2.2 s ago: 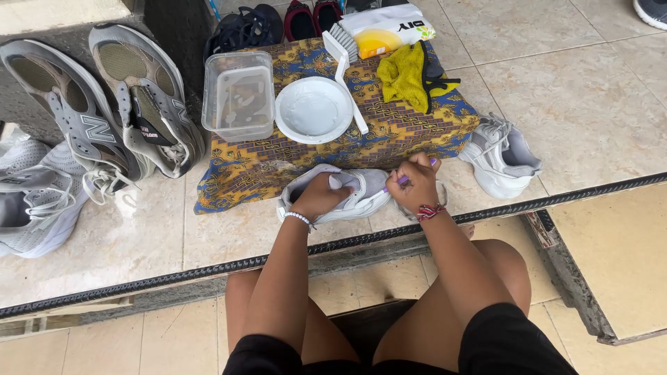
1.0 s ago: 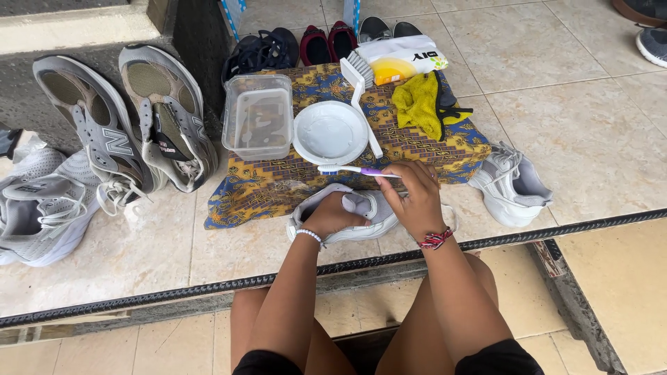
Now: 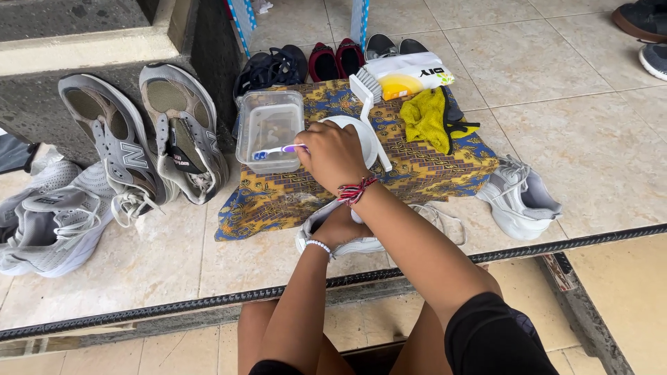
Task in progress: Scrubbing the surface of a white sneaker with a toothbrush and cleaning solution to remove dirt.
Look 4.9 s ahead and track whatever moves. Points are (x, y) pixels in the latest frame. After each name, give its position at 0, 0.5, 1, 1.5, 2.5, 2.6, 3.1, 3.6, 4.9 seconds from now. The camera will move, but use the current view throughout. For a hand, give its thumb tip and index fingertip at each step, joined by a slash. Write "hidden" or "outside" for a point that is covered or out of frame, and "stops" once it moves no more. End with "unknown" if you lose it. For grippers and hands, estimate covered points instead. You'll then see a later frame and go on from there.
purple and white toothbrush: (291, 149) (389, 193) (415, 219) (430, 211) (429, 217) (430, 216) (418, 220) (422, 221) (411, 228)
white unlaced sneaker: (346, 230) (358, 224) (357, 227) stops
right hand: (303, 148)/(299, 145) (407, 198)/(401, 191) (410, 217)/(422, 217) (433, 203)/(440, 215) (422, 205)/(443, 218) (422, 203)/(444, 217) (410, 208)/(428, 220) (418, 207)/(432, 223) (401, 216)/(419, 228)

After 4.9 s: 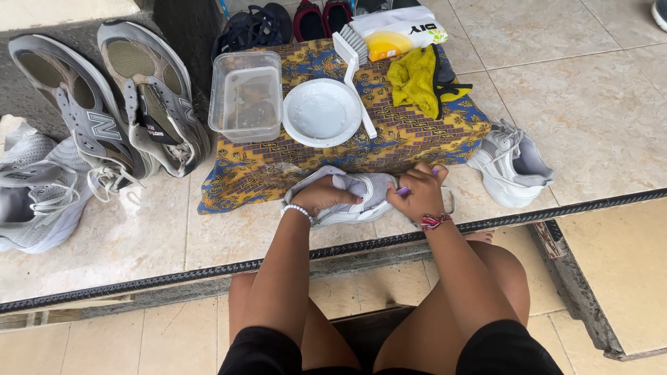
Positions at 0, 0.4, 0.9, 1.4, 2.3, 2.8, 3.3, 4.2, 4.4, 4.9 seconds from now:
purple and white toothbrush: (396, 195) (403, 184) (395, 196) (411, 178) (399, 184) (399, 187) (402, 184) (392, 195) (408, 180) (389, 195)
white unlaced sneaker: (340, 198) (324, 207) stops
left hand: (368, 205)/(360, 185) (345, 217)/(331, 195) (351, 215)/(334, 193) (353, 217)/(332, 192) (355, 211)/(333, 193) stops
right hand: (387, 183)/(404, 195) (394, 171)/(410, 181) (381, 186)/(402, 193) (399, 166)/(418, 178) (388, 172)/(407, 182) (386, 176)/(404, 185) (390, 172)/(408, 183) (378, 185)/(395, 193) (398, 169)/(416, 180) (374, 186)/(393, 193)

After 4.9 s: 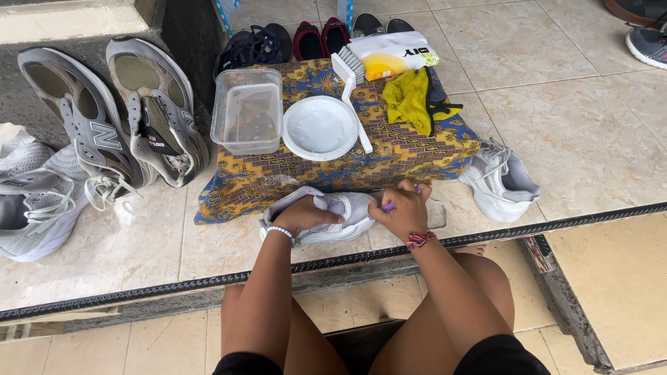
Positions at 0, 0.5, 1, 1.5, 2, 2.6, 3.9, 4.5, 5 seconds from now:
purple and white toothbrush: (384, 209) (405, 193) (379, 220) (400, 200) (397, 202) (399, 200) (394, 203) (380, 211) (411, 188)
right hand: (370, 200)/(388, 207) (394, 182)/(411, 195) (361, 215)/(386, 217) (384, 193)/(406, 200) (383, 193)/(402, 199) (382, 189)/(404, 199) (377, 191)/(398, 200) (365, 204)/(384, 211) (400, 178)/(415, 188)

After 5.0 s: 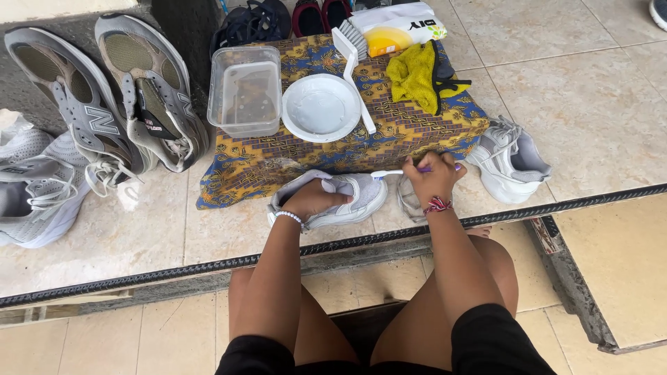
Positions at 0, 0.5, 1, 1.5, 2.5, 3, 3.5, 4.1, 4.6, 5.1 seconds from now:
purple and white toothbrush: (417, 170) (397, 183) (406, 177) (411, 170) (421, 167) (392, 189) (416, 173) (402, 180) (396, 190) (388, 191)
left hand: (359, 203)/(338, 189) (358, 203)/(338, 189) (352, 182)/(334, 186) (349, 186)/(333, 194) (351, 188)/(333, 195) (351, 188)/(336, 196) (350, 195)/(335, 199) (347, 184)/(334, 189) stops
right hand: (405, 159)/(421, 170) (383, 171)/(400, 182) (396, 165)/(409, 178) (404, 158)/(416, 171) (414, 158)/(425, 168) (385, 179)/(397, 186) (409, 163)/(419, 174) (398, 177)/(411, 182) (404, 191)/(408, 208) (394, 191)/(402, 209)

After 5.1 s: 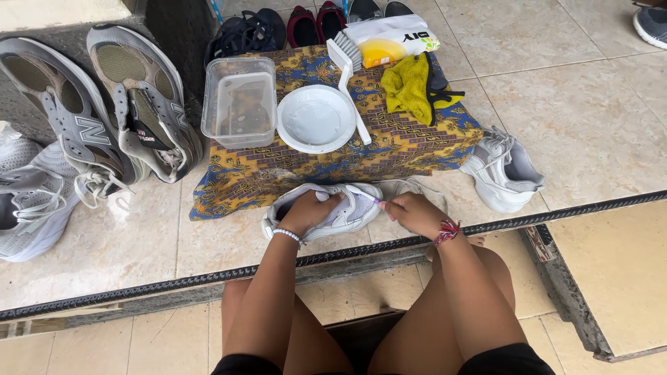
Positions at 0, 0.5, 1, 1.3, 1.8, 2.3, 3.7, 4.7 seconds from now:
purple and white toothbrush: (380, 204) (390, 198) (380, 206) (376, 207) (372, 207) (351, 205) (353, 192) (364, 199)
left hand: (340, 198)/(333, 209) (336, 181)/(321, 192) (335, 187)/(323, 195) (334, 189)/(326, 200) (336, 189)/(326, 200) (337, 189)/(325, 200) (336, 191)/(329, 199) (351, 203)/(330, 197)
right hand: (387, 204)/(394, 222) (403, 205)/(382, 187) (388, 210)/(370, 194) (384, 210)/(370, 196) (380, 223)/(369, 208) (366, 224)/(352, 209) (362, 213)/(353, 192) (373, 219)/(363, 201)

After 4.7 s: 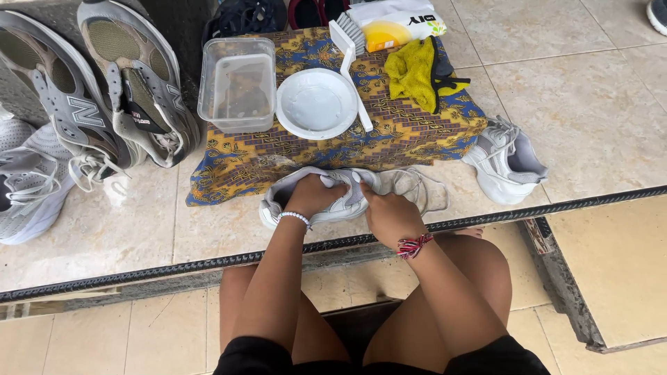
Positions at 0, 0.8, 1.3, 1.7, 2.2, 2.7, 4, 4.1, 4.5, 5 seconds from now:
purple and white toothbrush: (364, 187) (360, 185) (357, 197) (361, 185) (362, 182) (349, 192) (372, 187) (368, 181) (374, 179) (370, 172)
right hand: (372, 208)/(363, 189) (366, 217)/(360, 186) (365, 232)/(357, 199) (368, 215)/(363, 184) (369, 213)/(362, 182) (363, 222)/(349, 193) (380, 216)/(371, 190) (376, 209)/(368, 181) (388, 200)/(376, 179) (383, 197)/(370, 170)

